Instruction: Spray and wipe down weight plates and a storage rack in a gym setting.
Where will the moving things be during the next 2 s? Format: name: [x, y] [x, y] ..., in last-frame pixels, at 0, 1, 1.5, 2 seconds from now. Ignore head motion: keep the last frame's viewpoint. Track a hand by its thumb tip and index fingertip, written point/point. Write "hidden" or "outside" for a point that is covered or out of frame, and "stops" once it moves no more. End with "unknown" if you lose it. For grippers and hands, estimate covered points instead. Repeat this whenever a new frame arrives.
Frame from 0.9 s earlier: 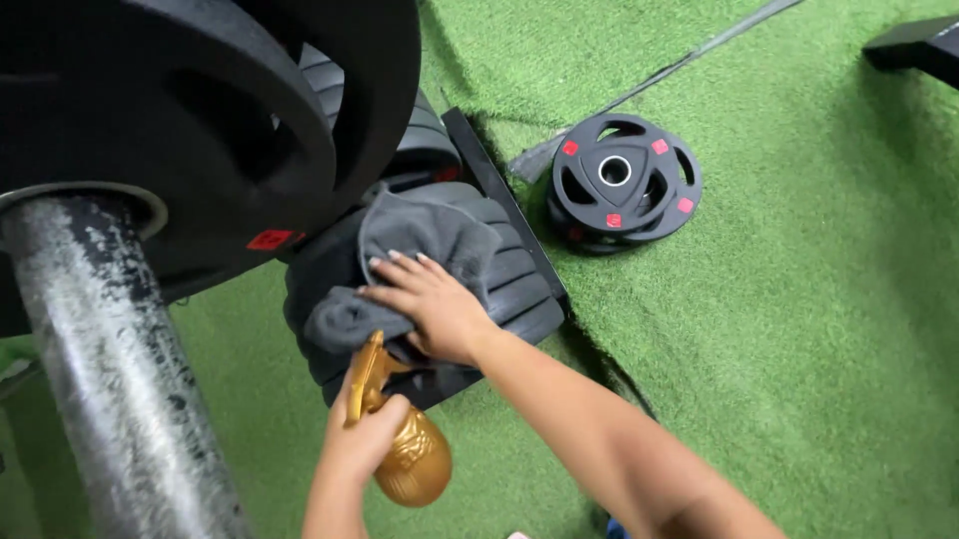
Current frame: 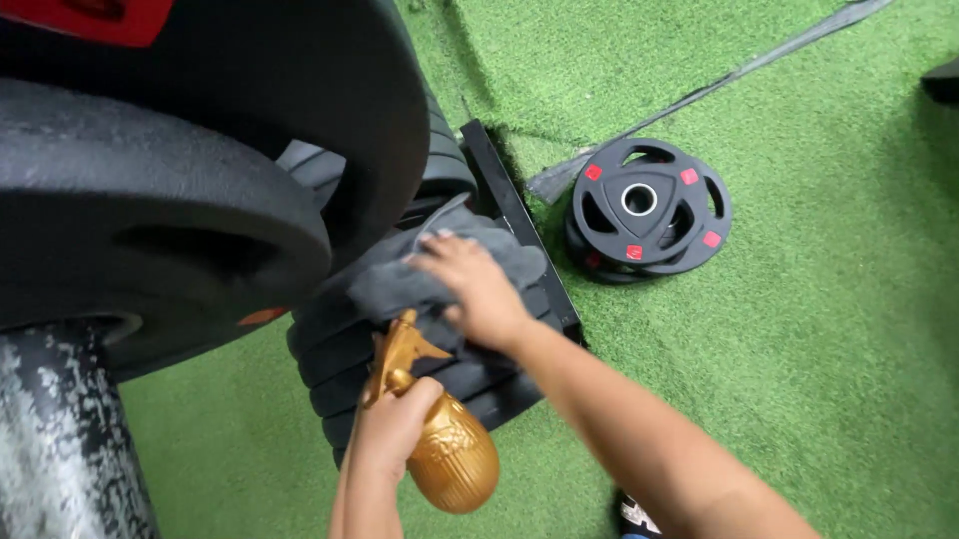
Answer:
gray cleaning cloth: [447, 273] [482, 235] [546, 342] [548, 344]
gold spray bottle: [441, 434] [435, 439] [439, 426] [399, 506]
left hand: [432, 380]/[405, 325] [429, 386]/[403, 332] [438, 373]/[402, 322] [402, 479]/[370, 422]
right hand: [452, 316]/[411, 262] [493, 248]/[490, 220] [543, 369]/[546, 330] [547, 370]/[550, 346]

